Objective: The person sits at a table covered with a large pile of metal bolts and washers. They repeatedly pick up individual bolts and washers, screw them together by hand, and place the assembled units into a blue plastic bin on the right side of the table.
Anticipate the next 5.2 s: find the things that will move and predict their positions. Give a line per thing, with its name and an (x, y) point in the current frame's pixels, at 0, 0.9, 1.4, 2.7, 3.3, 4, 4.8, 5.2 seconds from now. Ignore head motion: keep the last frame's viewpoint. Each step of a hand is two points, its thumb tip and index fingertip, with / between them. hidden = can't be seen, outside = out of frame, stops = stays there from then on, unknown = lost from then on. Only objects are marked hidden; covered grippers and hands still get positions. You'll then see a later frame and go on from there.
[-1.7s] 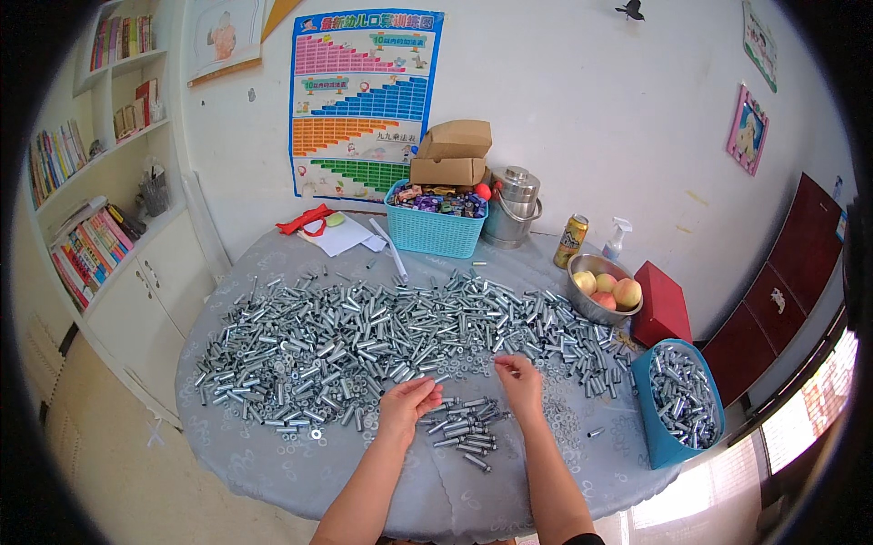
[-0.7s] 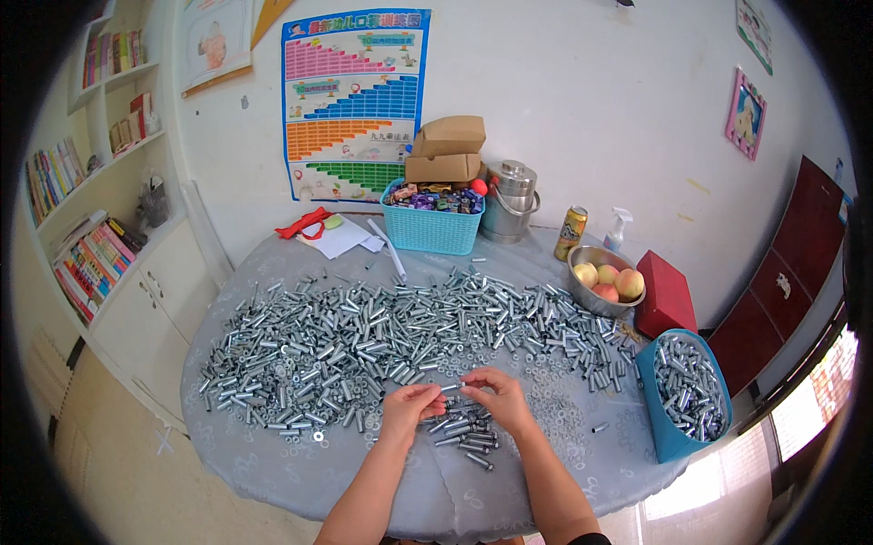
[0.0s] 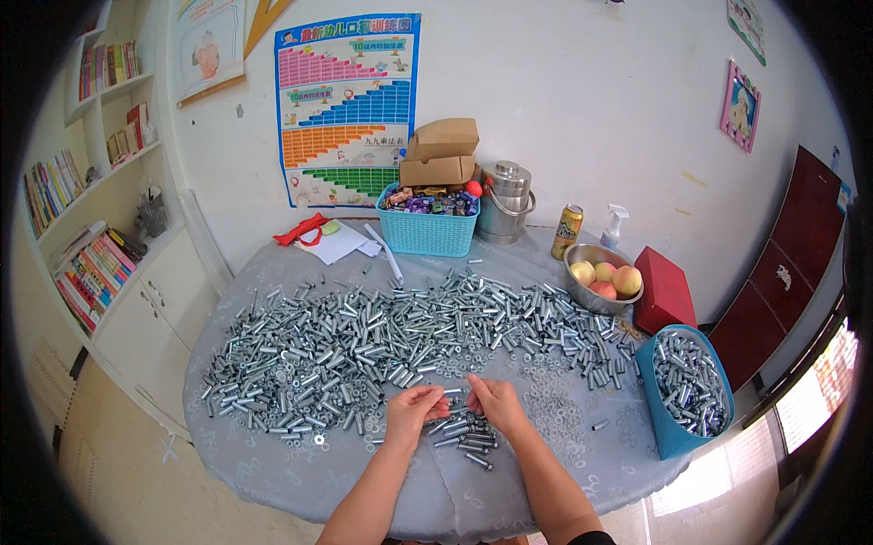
steel expansion bolt with sleeve: (452, 392) (445, 386) (471, 399) hidden hidden hidden hidden hidden
steel bolt: hidden hidden hidden (389, 394) (409, 381) (429, 394) (400, 381) (404, 379)
steel sleeve tube: hidden hidden hidden (454, 348) (441, 333) (442, 390) hidden hidden
left hand: (437, 390)/(441, 389) (429, 387)/(431, 385) (461, 404)/(460, 398) (401, 396)/(396, 391) (403, 380)/(408, 375) (431, 403)/(429, 394) (407, 387)/(403, 374) (409, 386)/(404, 374)
right hand: (470, 380)/(466, 394) (470, 380)/(461, 382) (473, 377)/(472, 387) (458, 355)/(459, 346) (443, 336)/(443, 326) (439, 393)/(438, 381) (473, 380)/(471, 375) (524, 358)/(523, 353)

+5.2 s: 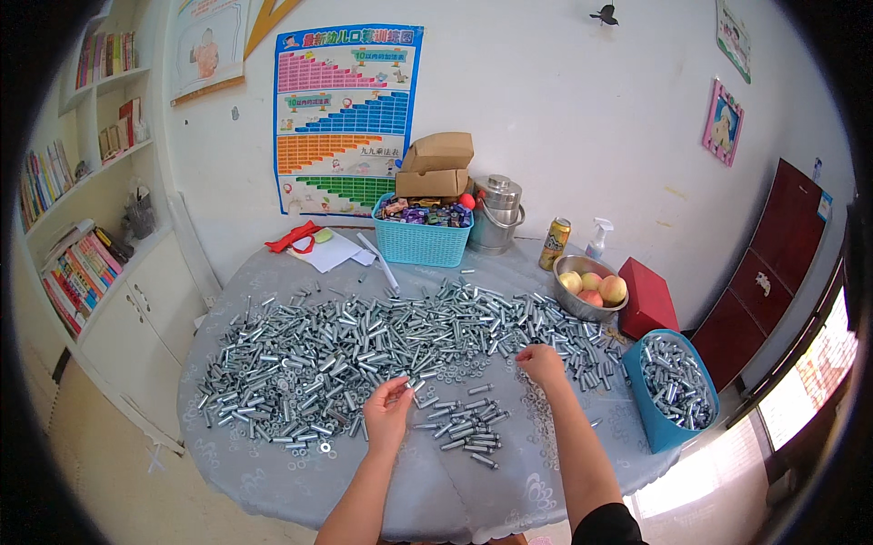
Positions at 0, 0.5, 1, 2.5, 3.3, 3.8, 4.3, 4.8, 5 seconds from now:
steel bolt: (406, 386) (406, 385) (405, 386) (434, 399) (408, 391) (423, 393) (439, 400) (432, 395) (433, 395)
small steel nut: hidden hidden hidden hidden hidden (449, 381) (455, 398) stops
left hand: (411, 392)/(406, 380) (410, 392)/(404, 380) (410, 392)/(405, 380) (421, 402)/(424, 400) (398, 390)/(400, 385) (411, 394)/(413, 392) (423, 402)/(425, 399) (414, 398)/(416, 396) (414, 398)/(416, 396)
right hand: (517, 364)/(516, 359) (505, 370)/(513, 364) (509, 372)/(520, 363) (449, 393)/(448, 383) (419, 400)/(426, 397) (449, 389)/(448, 378) (457, 392)/(456, 396) (461, 386)/(450, 393) (461, 387)/(451, 391)

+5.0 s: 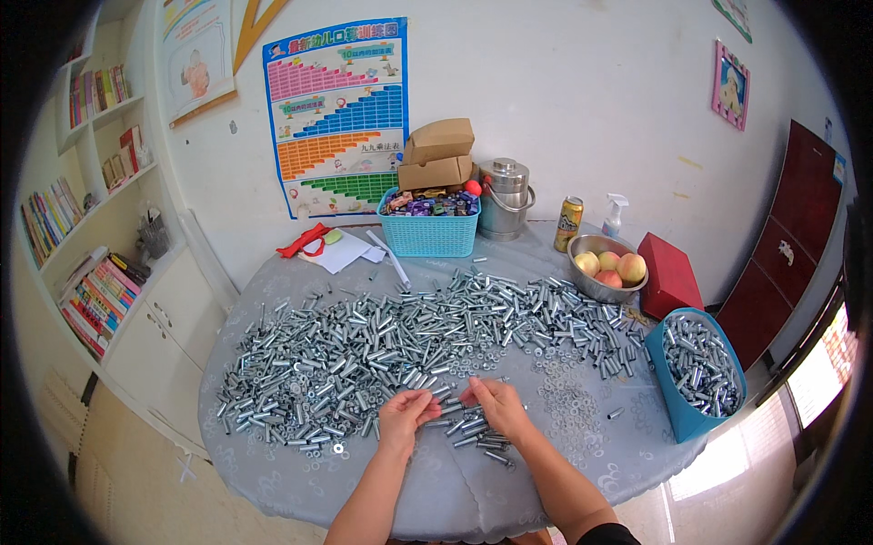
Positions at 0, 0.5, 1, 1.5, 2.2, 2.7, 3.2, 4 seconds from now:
steel bolt: hidden hidden hidden hidden hidden (442, 378) (442, 391) (459, 396)
left hand: (426, 395)/(429, 393) (444, 403)/(443, 395) (416, 395)/(415, 391) (390, 367)/(393, 365) (410, 356)/(414, 350) (435, 375)/(432, 362) (432, 391)/(430, 378) (448, 398)/(449, 393)
right hand: (472, 381)/(463, 386) (467, 387)/(460, 386) (511, 372)/(513, 373) (475, 386)/(472, 378) (446, 378)/(444, 370) (465, 398)/(467, 384) (463, 401)/(463, 391) (470, 398)/(466, 383)

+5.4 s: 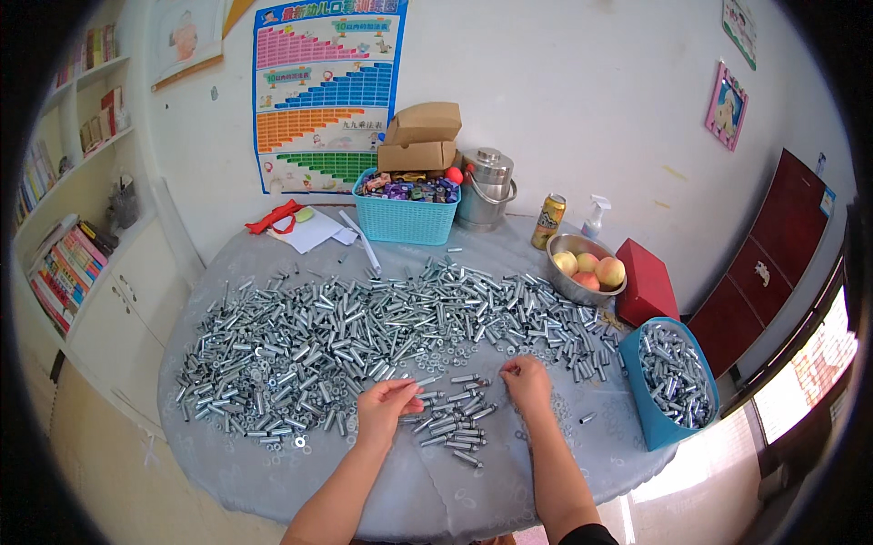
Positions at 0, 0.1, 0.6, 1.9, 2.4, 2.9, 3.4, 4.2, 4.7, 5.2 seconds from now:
steel bolt: (423, 383) (428, 383) (434, 389) (416, 376) (417, 376) (427, 379) (436, 392) (430, 387) (446, 395) hidden
small steel nut: hidden hidden hidden hidden hidden (457, 362) (449, 390) (446, 386) hidden hidden
small steel washer: (502, 372) (484, 366) (448, 385) hidden hidden hidden hidden hidden hidden hidden
left hand: (413, 389)/(414, 383) (414, 388)/(415, 382) (420, 393)/(423, 389) (402, 383)/(407, 379) (403, 381)/(409, 379) (411, 384)/(416, 384) (418, 393)/(422, 389) (415, 390)/(417, 386) (435, 404)/(432, 395) (363, 360)/(362, 350)
right hand: (503, 373)/(508, 368) (484, 371)/(489, 366) (450, 389)/(451, 381) (471, 373)/(462, 366) (457, 364)/(462, 355) (463, 367)/(458, 359) (453, 387)/(450, 388) (459, 380)/(450, 383) (459, 382)/(459, 392) (461, 383)/(469, 384)

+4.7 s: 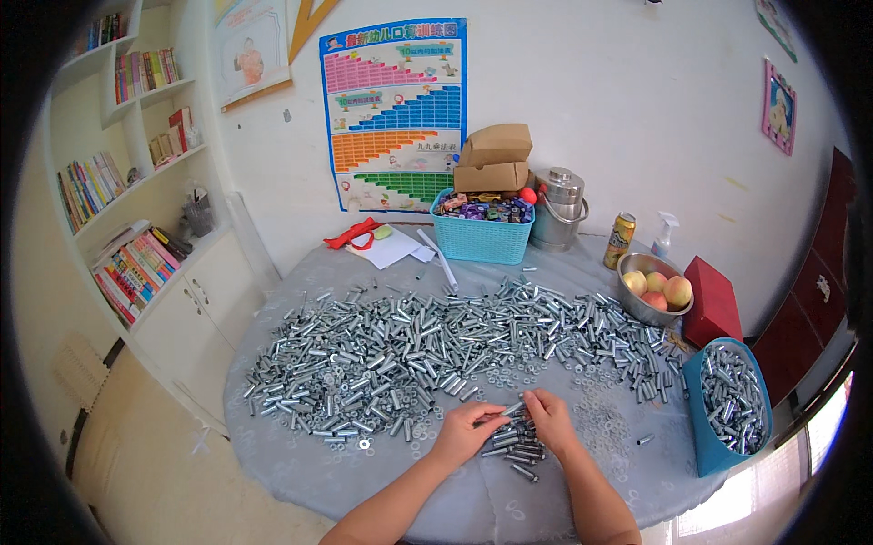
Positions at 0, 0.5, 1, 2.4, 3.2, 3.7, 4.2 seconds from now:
left hand: (501, 417)/(499, 408) (435, 371)/(435, 361) (432, 370)/(432, 364) (501, 407)/(491, 393) (500, 413)/(495, 405) (499, 414)/(497, 407) (495, 407)/(490, 398)
right hand: (526, 397)/(524, 407) (528, 398)/(535, 400) (521, 400)/(525, 401) (514, 413)/(510, 392) (529, 392)/(523, 394) (502, 410)/(501, 397) (587, 386)/(596, 390)

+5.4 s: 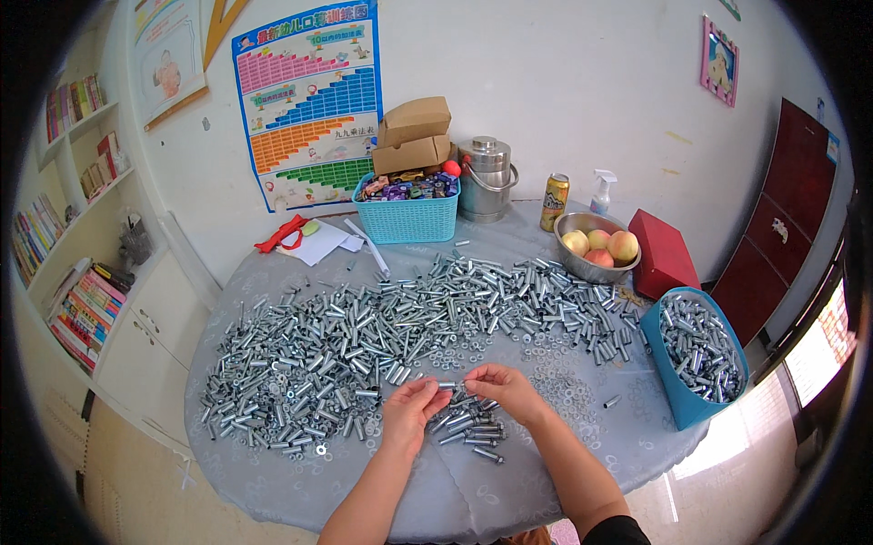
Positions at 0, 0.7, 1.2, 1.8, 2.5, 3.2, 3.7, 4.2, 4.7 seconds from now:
steel bolt: (446, 386) (455, 383) (456, 386) (428, 374) (435, 374) (449, 378) (444, 376) (446, 375) (461, 381)
left hand: (430, 384)/(434, 380) (435, 388)/(442, 389) (438, 390)/(445, 391) (413, 378)/(418, 376) (420, 376)/(428, 377) (431, 384)/(437, 382) (428, 381)/(433, 378) (428, 382)/(433, 379) (450, 389)/(450, 380)
right hand: (470, 384)/(466, 381) (479, 368)/(476, 363) (474, 372)/(471, 367) (502, 366)/(503, 360) (485, 360)/(491, 351) (468, 377)/(464, 365) (474, 369)/(464, 377) (476, 364)/(465, 370) (474, 364)/(475, 377)

